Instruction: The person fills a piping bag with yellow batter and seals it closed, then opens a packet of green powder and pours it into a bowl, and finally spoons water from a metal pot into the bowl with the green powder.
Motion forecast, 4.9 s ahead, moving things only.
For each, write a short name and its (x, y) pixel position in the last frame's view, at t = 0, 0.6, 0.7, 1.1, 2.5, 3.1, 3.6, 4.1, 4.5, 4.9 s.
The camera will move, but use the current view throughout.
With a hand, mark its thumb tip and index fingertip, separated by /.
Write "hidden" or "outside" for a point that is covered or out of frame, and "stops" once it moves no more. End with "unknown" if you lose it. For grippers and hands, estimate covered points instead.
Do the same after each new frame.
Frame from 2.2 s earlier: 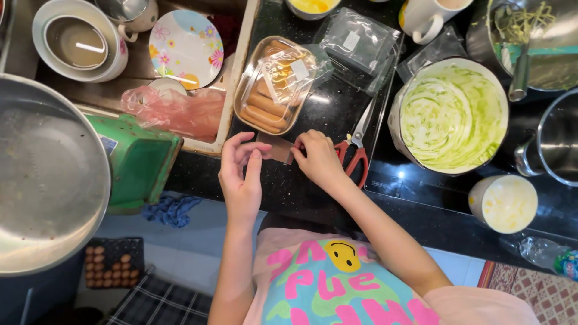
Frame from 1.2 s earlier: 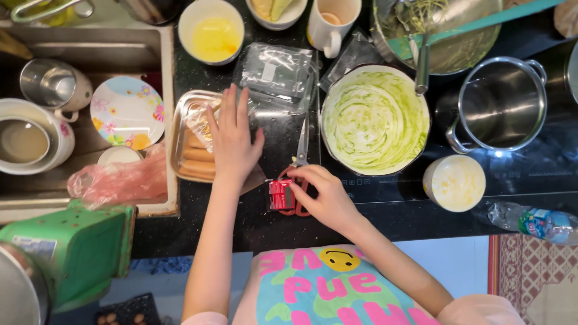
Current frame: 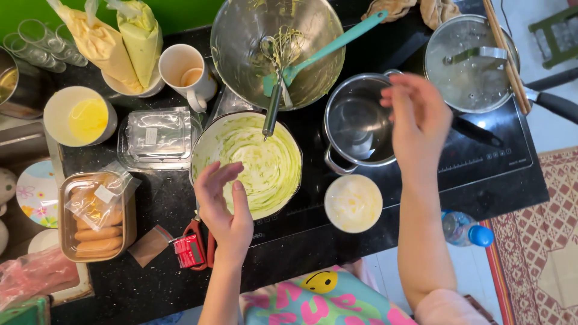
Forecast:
large steel mixing bowl with utensils: (277, 47) (282, 49) (273, 49) (275, 46) (294, 58) (302, 56) (312, 52) (342, 40) (344, 42) (341, 50)
left hand: (238, 181)/(217, 163) (228, 151)/(207, 132) (233, 148)/(212, 130) (239, 147)/(219, 128) (251, 91)/(231, 80) (286, 101)/(256, 80) (299, 111)/(268, 83) (320, 105)/(300, 75) (312, 99)/(292, 77) (301, 120)/(282, 99)
right hand: (397, 91)/(393, 81) (360, 28)/(367, 29) (349, 36)/(354, 37) (349, 53)/(349, 56) (360, 73)/(367, 65) (380, 64)/(386, 56) (397, 59)/(407, 47) (429, 58)/(434, 47) (430, 63)/(437, 50) (321, 105)/(317, 78)

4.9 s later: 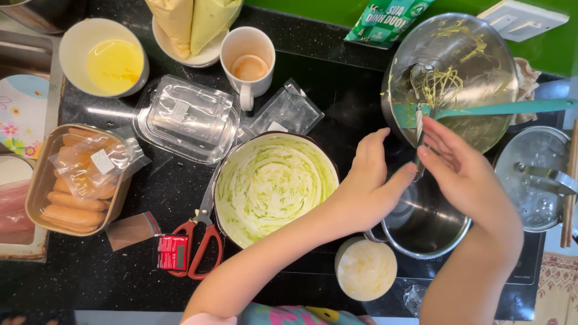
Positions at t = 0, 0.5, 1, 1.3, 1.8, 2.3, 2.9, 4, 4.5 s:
large steel mixing bowl with utensils: (451, 86) (451, 86) (451, 86) (451, 86) (459, 97) (438, 85) (374, 100) (360, 107) (360, 107)
left hand: (412, 169)/(383, 128) (260, 185)/(223, 151) (223, 215)/(199, 182) (284, 199)/(249, 152) (417, 44)/(397, 27) (418, 15)/(376, 6) (329, 59)/(301, 49) (319, 80)/(286, 65) (317, 84)/(287, 67)
right hand: (423, 154)/(425, 120) (344, 184)/(359, 144) (315, 186)/(343, 144) (403, 193)/(406, 156) (496, 139)/(515, 134) (480, 113)/(499, 115) (415, 115)/(438, 109) (419, 8)/outside (437, 3)/(435, 9)

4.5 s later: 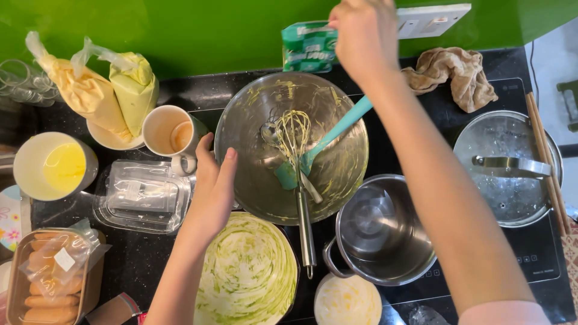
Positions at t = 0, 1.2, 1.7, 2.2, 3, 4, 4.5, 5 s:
small zip packet of green powder: hidden (289, 54) (290, 51) (271, 124) outside outside (237, 320) (258, 298)
green Vinamilk milk pouch: (310, 47) (366, 29) (366, 29) hidden hidden hidden hidden hidden
left hand: (230, 150)/(208, 134) (233, 170)/(204, 142) (216, 182)/(186, 148) (198, 252)/(189, 213) outside/(166, 300) outside outside outside
right hand: (338, 20)/(338, 26) (311, 48)/(303, 46) (303, 41)/(307, 42) unknown

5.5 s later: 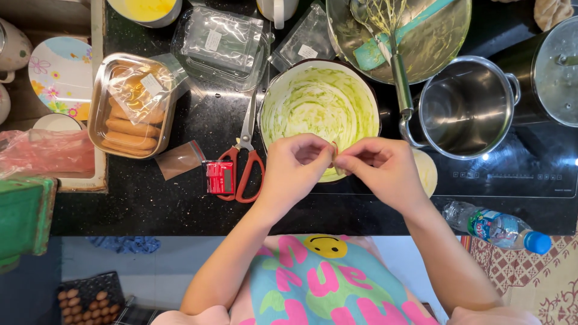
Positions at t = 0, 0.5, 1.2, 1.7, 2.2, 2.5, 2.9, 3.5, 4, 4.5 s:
small zip packet of green powder: (335, 157) (333, 160) (336, 154) (331, 170) (324, 167) (332, 157) (334, 137) (328, 142) (332, 138) (335, 135)
left hand: (332, 150)/(333, 152) (329, 160)/(320, 162) (343, 171)/(338, 135) (332, 191)/(337, 146) (335, 189)/(335, 117) (339, 191)/(306, 80) (306, 148)/(283, 83) (298, 145)/(275, 81) (295, 143)/(272, 83) (293, 143)/(271, 83)
right hand: (342, 162)/(340, 158) (341, 161)/(349, 159) (350, 155)/(354, 146) (328, 191)/(327, 145) (327, 189)/(327, 153) (335, 177)/(338, 143) (347, 146)/(346, 122) (341, 153)/(341, 130) (344, 152)/(346, 129) (342, 152)/(347, 129)

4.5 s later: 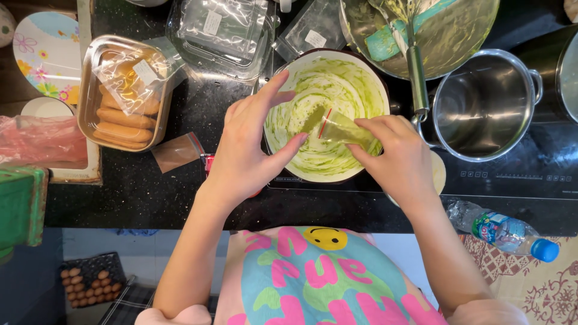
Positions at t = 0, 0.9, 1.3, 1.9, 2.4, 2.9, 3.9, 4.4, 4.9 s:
small zip packet of green powder: (345, 130) (346, 135) (349, 132) (362, 137) (372, 144) (359, 120) (365, 118) (376, 144) (354, 132)
left hand: (303, 138)/(282, 72) (300, 138)/(281, 71) (299, 137)/(280, 72) (296, 132)/(275, 69) (348, 146)/(351, 87) (348, 107)/(338, 59) (344, 110)/(325, 60) (358, 125)/(353, 72) (311, 98)/(300, 55)
right hand: (351, 148)/(359, 123) (359, 147)/(364, 124) (353, 150)/(362, 126) (345, 157)/(361, 128) (375, 169)/(364, 116) (394, 122)/(390, 101) (387, 127)/(390, 101) (389, 161)/(363, 121) (355, 141)/(359, 113)

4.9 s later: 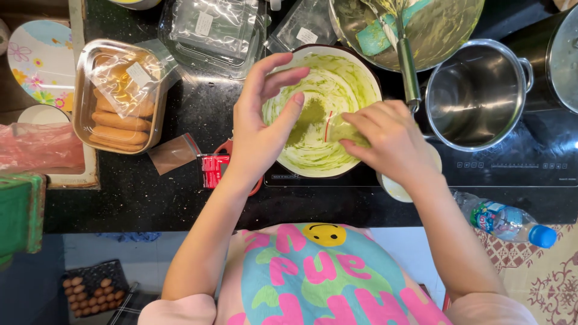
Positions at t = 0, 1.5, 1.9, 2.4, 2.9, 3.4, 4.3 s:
small zip packet of green powder: (346, 130) (366, 119) (350, 138) (341, 125) (332, 112) (351, 98) (345, 107)
left hand: (300, 98)/(288, 56) (301, 106)/(296, 78) (364, 168)/(357, 95) (354, 146)/(340, 84) (349, 125)/(321, 58) (348, 99)/(331, 50) (331, 98)/(334, 85)
right hand: (347, 138)/(350, 110) (367, 135)/(359, 110) (352, 152)/(349, 119) (377, 163)/(409, 86) (338, 180)/(377, 95) (368, 113)/(373, 105) (371, 103)/(377, 97)

